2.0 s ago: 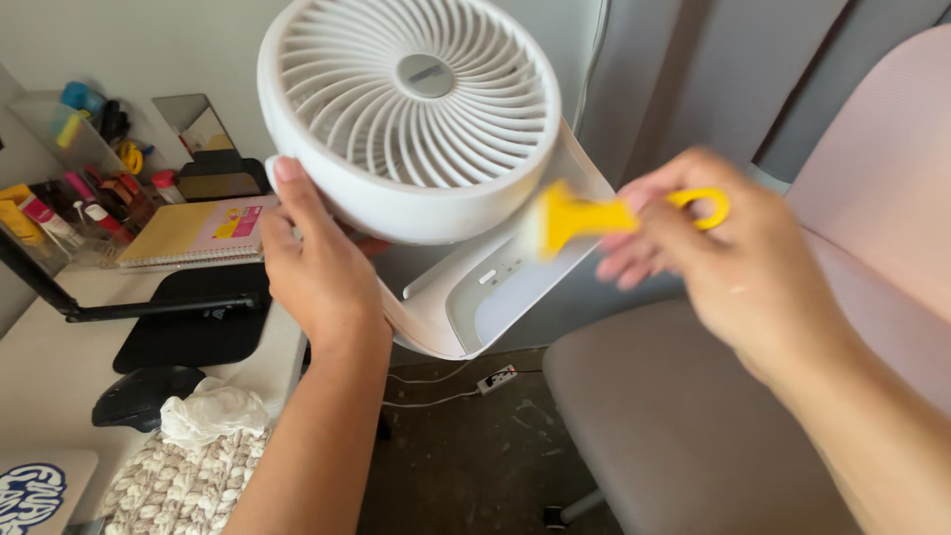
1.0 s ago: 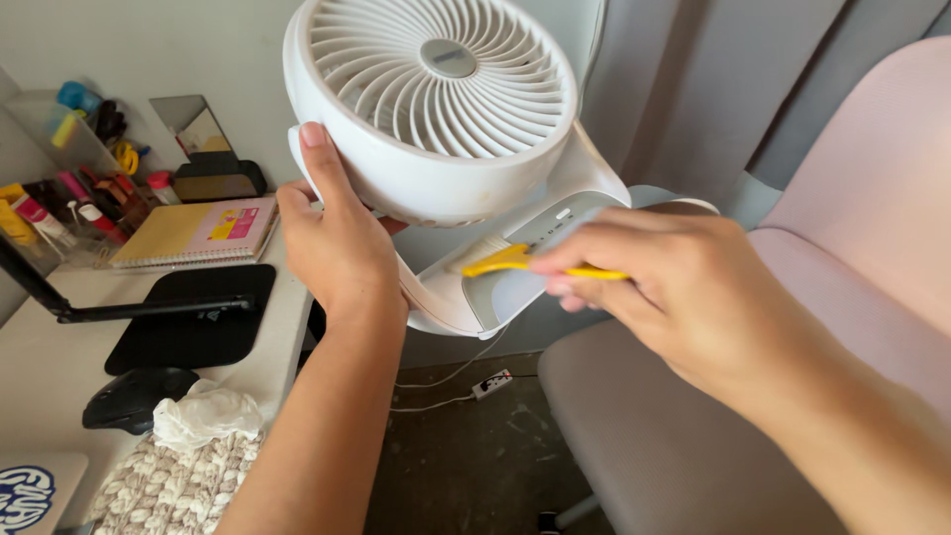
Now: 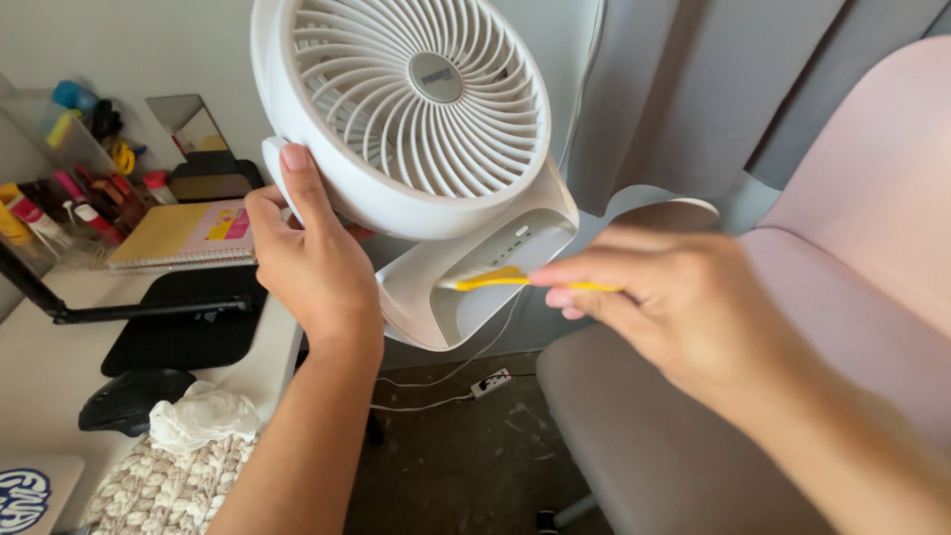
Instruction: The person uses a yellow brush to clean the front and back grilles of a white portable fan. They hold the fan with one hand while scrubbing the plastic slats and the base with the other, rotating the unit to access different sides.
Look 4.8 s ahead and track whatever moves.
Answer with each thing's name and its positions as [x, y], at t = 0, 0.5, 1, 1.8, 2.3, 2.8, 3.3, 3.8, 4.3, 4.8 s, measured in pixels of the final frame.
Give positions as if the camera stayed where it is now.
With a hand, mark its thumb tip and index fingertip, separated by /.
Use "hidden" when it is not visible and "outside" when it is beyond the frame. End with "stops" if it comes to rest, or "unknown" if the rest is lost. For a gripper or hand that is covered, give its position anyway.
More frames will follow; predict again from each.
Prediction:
white portable fan: [423, 156] [419, 156] [406, 167] [430, 164] [434, 162] [429, 158] [427, 159] [437, 160] stops
yellow brush: [523, 279] [595, 250] [664, 264] [601, 227] [604, 222] [594, 243] [597, 243] [608, 235] [610, 232] [614, 242]
left hand: [289, 148]/[322, 201] [275, 145]/[314, 199] [255, 164]/[298, 218] [267, 152]/[315, 200] [273, 151]/[318, 210] [280, 154]/[323, 206] [280, 157]/[327, 207] [288, 155]/[332, 207] [291, 152]/[331, 198] [282, 155]/[325, 206]
right hand: [583, 304]/[554, 279] [623, 272]/[612, 244] [658, 304]/[631, 279] [542, 244]/[555, 242] [541, 242]/[553, 241] [483, 279]/[514, 262] [483, 271]/[532, 270] [542, 231]/[546, 252] [542, 229]/[552, 253] [550, 219]/[559, 248]

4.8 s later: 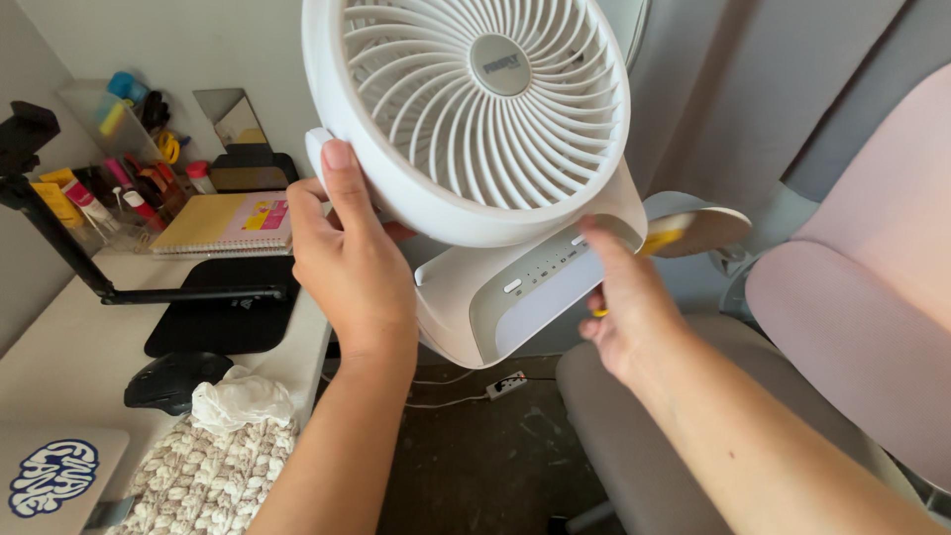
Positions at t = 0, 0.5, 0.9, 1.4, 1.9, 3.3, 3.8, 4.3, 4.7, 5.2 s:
white portable fan: [480, 158] [519, 193] [456, 221] [356, 248] [262, 229] outside outside outside outside outside
yellow brush: [648, 248] [623, 172] [596, 89] [479, 104] [388, 87] outside [98, 50] outside outside outside
black phone stand: [109, 296] [109, 296] [109, 296] [109, 296] [109, 296] [109, 296] [71, 169] [1, 178] outside outside
left hand: [333, 148]/[367, 200] [301, 175]/[361, 206] [251, 208]/[309, 222] [218, 278]/[200, 233] [71, 223]/[117, 221] outside outside outside outside outside
right hand: [584, 222]/[590, 252] [703, 81]/[584, 110] [605, 120]/[536, 141] [471, 158]/[439, 169] [374, 139]/[359, 163] [160, 77]/[153, 28] [176, 134]/[140, 100] [81, 160]/[42, 116] [22, 163]/outside outside

